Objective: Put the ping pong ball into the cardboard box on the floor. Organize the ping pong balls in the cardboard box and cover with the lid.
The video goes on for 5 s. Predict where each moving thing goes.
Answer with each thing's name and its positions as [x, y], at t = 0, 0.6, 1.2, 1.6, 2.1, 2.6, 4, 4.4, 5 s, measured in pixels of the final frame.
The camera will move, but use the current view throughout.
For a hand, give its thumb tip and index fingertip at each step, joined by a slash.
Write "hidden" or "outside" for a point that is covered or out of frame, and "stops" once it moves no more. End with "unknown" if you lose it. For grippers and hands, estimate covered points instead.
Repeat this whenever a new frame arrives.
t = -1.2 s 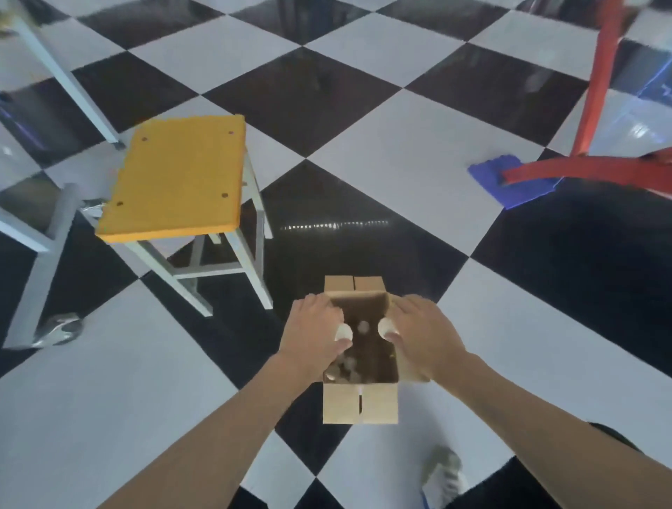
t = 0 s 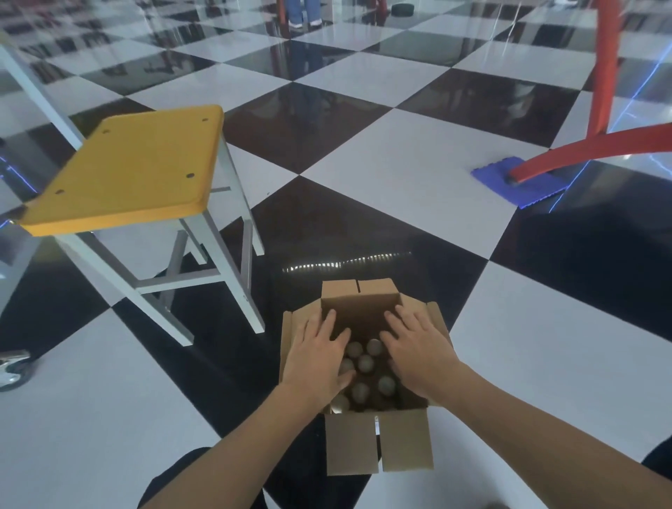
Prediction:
left hand: [355, 359]/[352, 320] [322, 351]/[311, 312] [325, 354]/[319, 319] [324, 297]/[313, 278] [323, 284]/[326, 269] [324, 340]/[337, 308] [317, 366]/[337, 331] [306, 363]/[316, 318] [272, 315]/[279, 314]
right hand: [388, 356]/[378, 329] [371, 328]/[369, 299] [371, 280]/[376, 279] [389, 284]/[382, 256] [394, 342]/[388, 331] [396, 374]/[388, 354] [379, 467]/[359, 426] [377, 438]/[348, 420] [357, 388]/[354, 368]

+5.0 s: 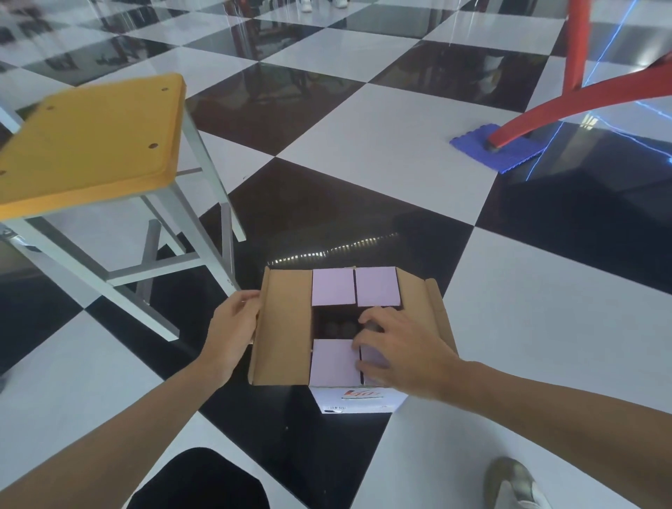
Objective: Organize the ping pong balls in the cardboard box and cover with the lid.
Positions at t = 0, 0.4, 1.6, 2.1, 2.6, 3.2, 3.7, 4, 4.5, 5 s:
left hand: [259, 294]/[266, 292] [324, 284]/[310, 281] [336, 318]/[330, 289] [334, 320]/[315, 281] [334, 321]/[315, 280] [332, 320]/[316, 281] [332, 319]/[319, 284] [334, 321]/[320, 284] [335, 315]/[325, 280] [346, 323]/[326, 278]
right hand: [355, 358]/[351, 339] [420, 309]/[432, 284] [378, 288]/[388, 261] [343, 313]/[346, 277] [340, 319]/[344, 282] [349, 316]/[345, 286] [357, 311]/[354, 286] [359, 315]/[361, 293] [363, 315]/[363, 289] [364, 325]/[368, 285]

